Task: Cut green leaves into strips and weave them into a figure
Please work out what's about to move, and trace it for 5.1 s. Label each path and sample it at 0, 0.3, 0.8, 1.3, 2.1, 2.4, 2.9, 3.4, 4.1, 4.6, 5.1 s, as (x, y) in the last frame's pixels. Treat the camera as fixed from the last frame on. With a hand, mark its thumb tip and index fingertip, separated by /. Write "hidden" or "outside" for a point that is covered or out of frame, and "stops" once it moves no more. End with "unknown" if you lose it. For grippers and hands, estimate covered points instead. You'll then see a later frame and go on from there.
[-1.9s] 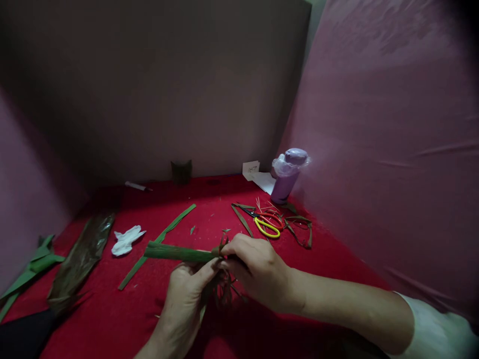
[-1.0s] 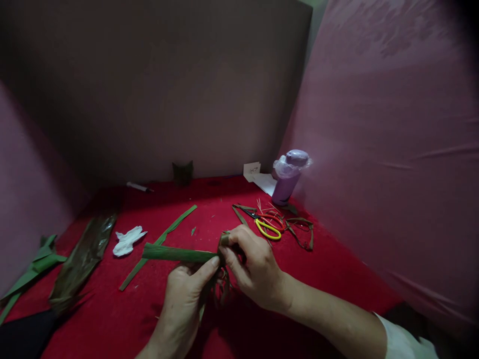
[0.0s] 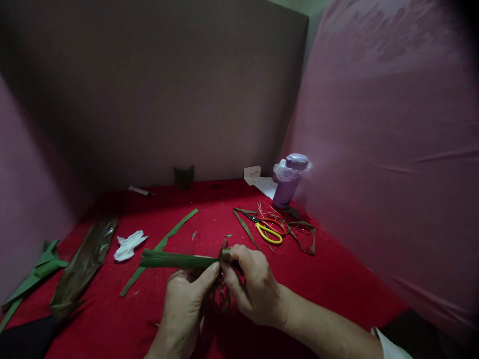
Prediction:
right hand: (228, 266)/(223, 265) (231, 259)/(226, 260) (235, 261)/(227, 262) (225, 264)/(228, 263) (230, 255)/(227, 256) (226, 265)/(229, 263) (225, 264)/(226, 253) (230, 261)/(226, 262) (223, 262)/(229, 261) (231, 266)/(230, 278) (232, 271)/(235, 281)

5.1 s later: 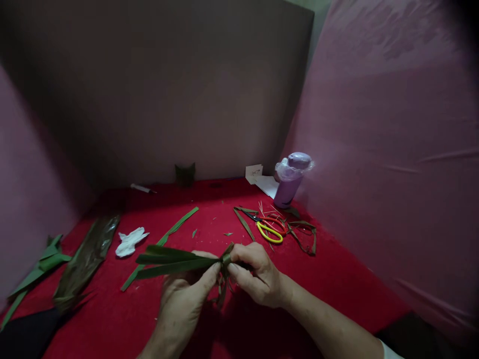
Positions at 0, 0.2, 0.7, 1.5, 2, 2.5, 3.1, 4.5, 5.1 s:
right hand: (231, 269)/(233, 279) (232, 272)/(233, 281) (232, 273)/(233, 281) (230, 267)/(227, 255) (233, 255)/(229, 255) (237, 251)/(232, 251) (237, 240)/(233, 246) (235, 240)/(234, 243) (233, 252)/(232, 257)

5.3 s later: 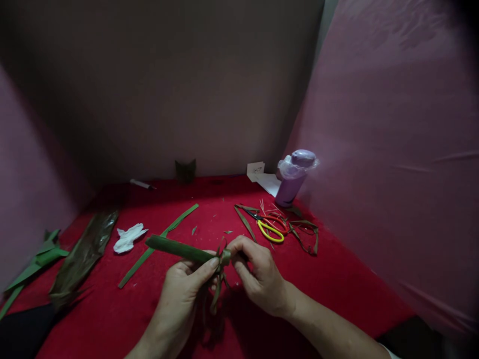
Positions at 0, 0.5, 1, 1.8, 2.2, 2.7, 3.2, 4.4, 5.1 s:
left hand: (220, 259)/(220, 258) (220, 260)/(217, 261) (221, 263)/(216, 260) (222, 261)/(221, 256) (223, 261)/(224, 258) (223, 262)/(226, 261) (224, 263)/(223, 255) (217, 258)/(218, 257) (216, 257)/(213, 250)
right hand: (235, 260)/(229, 261) (236, 261)/(222, 258) (218, 268)/(217, 260) (228, 245)/(231, 254) (231, 241)/(233, 255) (230, 248)/(237, 260) (228, 249)/(236, 262) (230, 246)/(234, 262) (222, 258)/(227, 262)

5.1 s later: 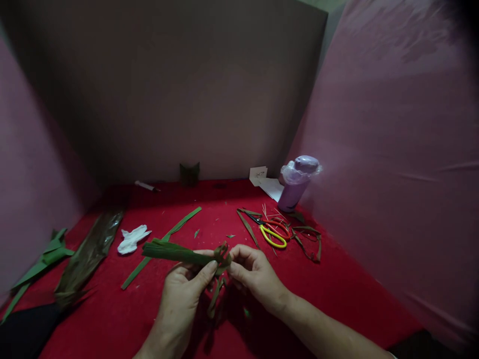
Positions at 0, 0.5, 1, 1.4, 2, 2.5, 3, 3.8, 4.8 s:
partly woven green leaf figure: (205, 260) (207, 260) (208, 262) (214, 266) (223, 275) (225, 279) (223, 278) (220, 275) (212, 263)
left hand: (220, 260)/(217, 254) (222, 261)/(223, 253) (223, 262)/(226, 255) (229, 267)/(233, 260) (239, 282)/(242, 277) (243, 288)/(243, 288) (244, 294)/(238, 292) (245, 287)/(236, 292) (222, 262)/(222, 266)
right hand: (226, 262)/(231, 266) (226, 265)/(234, 269) (227, 262)/(230, 271) (234, 241)/(223, 258) (238, 269)/(239, 278) (247, 279)/(246, 286) (248, 283)/(243, 289) (249, 278)/(244, 293) (249, 266)/(241, 256)

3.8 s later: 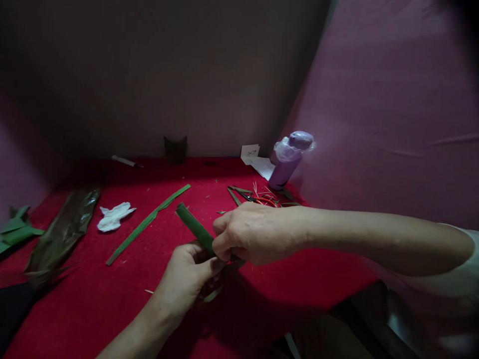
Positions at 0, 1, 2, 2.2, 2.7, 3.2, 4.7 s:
partly woven green leaf figure: (210, 247) (201, 237) (194, 236) (194, 236) (197, 235) (199, 235) (203, 238)
left hand: (235, 257)/(226, 262) (212, 235)/(212, 239) (210, 236)/(209, 233) (211, 235)/(210, 232) (212, 236)/(209, 233) (215, 236)/(210, 236) (218, 239)/(213, 237)
right hand: (240, 249)/(235, 262) (239, 238)/(232, 229) (214, 244)/(209, 250) (213, 246)/(206, 240) (219, 235)/(215, 247) (221, 233)/(217, 245) (230, 224)/(223, 223)

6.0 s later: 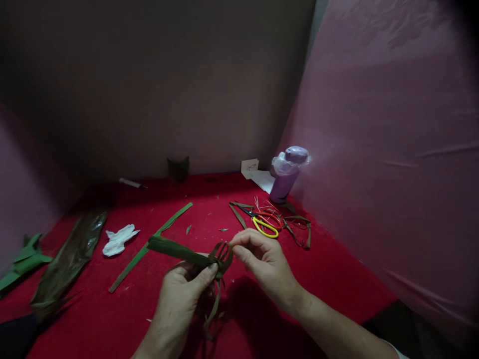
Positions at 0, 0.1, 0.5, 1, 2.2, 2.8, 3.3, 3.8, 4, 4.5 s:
left hand: (222, 265)/(217, 261) (221, 265)/(217, 262) (218, 262)/(217, 259) (221, 264)/(218, 260) (226, 270)/(226, 265) (224, 269)/(227, 264) (224, 269)/(223, 269) (225, 267)/(222, 247) (221, 265)/(219, 246) (216, 261)/(212, 248)
right hand: (235, 246)/(230, 249) (235, 245)/(230, 249) (225, 264)/(226, 259) (232, 245)/(230, 247) (239, 248)/(233, 248) (240, 250)/(234, 254) (238, 246)/(230, 251) (234, 240)/(222, 252) (235, 243)/(225, 246) (219, 270)/(222, 271)

